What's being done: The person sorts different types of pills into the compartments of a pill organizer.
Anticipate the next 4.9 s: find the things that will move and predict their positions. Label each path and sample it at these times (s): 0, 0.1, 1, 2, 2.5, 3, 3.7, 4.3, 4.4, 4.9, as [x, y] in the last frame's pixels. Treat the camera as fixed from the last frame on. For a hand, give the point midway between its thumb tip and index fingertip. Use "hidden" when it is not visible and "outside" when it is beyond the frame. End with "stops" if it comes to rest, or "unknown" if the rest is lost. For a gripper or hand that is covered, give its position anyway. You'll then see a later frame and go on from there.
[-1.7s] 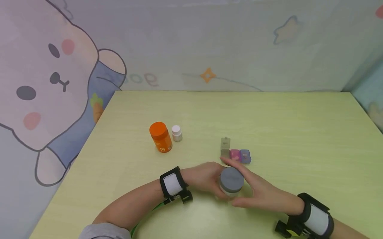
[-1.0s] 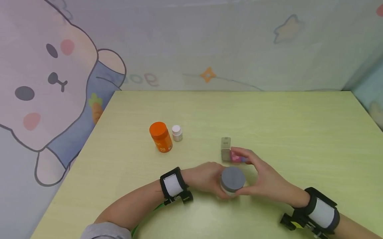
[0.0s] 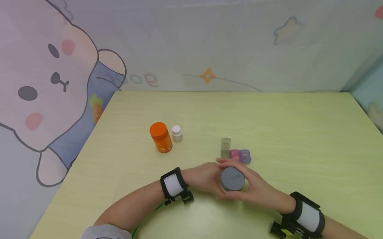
pill bottle with white and yellow label: [231, 187] [231, 187] [231, 186] [232, 186] [231, 185] [230, 186] [230, 186] [236, 176] [241, 169] [244, 152]
grey bottle cap with orange lining: [233, 179] [233, 179] [260, 156] [272, 166] [272, 172] stops
left hand: [234, 183] [235, 182] [235, 186] [235, 185] [235, 185] [224, 174] [229, 152] stops
right hand: [226, 175] [226, 176] [251, 153] [265, 162] [266, 170] [248, 168] [228, 180] [232, 169] [236, 163] [241, 151]

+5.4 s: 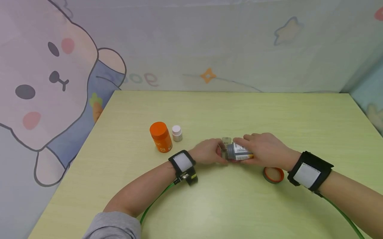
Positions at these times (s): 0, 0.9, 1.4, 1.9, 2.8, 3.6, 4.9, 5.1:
pill bottle with white and yellow label: [241, 151] [239, 150] [239, 150] [238, 150] [244, 149] [244, 172] [234, 182] [235, 182]
right hand: [241, 150] [241, 150] [240, 148] [240, 147] [243, 149] [240, 168] [264, 169] [265, 171]

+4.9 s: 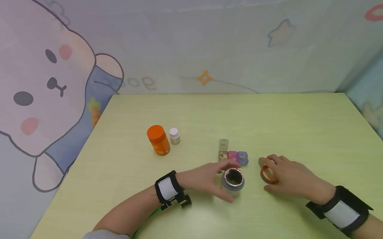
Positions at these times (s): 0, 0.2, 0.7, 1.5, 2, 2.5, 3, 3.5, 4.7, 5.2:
grey bottle cap with orange lining: [270, 174] [269, 174] [260, 163] [236, 172] [235, 177] stops
right hand: [261, 170] [263, 172] [255, 160] [241, 172] [238, 175] [238, 172] [234, 171] [232, 174] [229, 175] [233, 174]

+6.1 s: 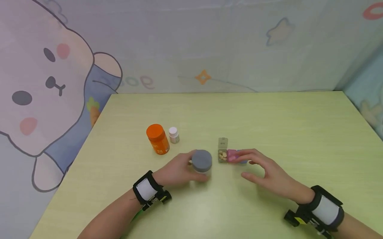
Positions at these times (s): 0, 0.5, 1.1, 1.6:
pill bottle with white and yellow label: [202, 169] [181, 147] [177, 140] [175, 138]
grey bottle cap with orange lining: [202, 160] [179, 139] [174, 130] [174, 130]
orange pill bottle: [158, 139] [156, 136] [150, 132] [151, 133]
left hand: [211, 163] [191, 143] [183, 129] [217, 133]
right hand: [240, 164] [245, 160] [246, 155] [237, 154]

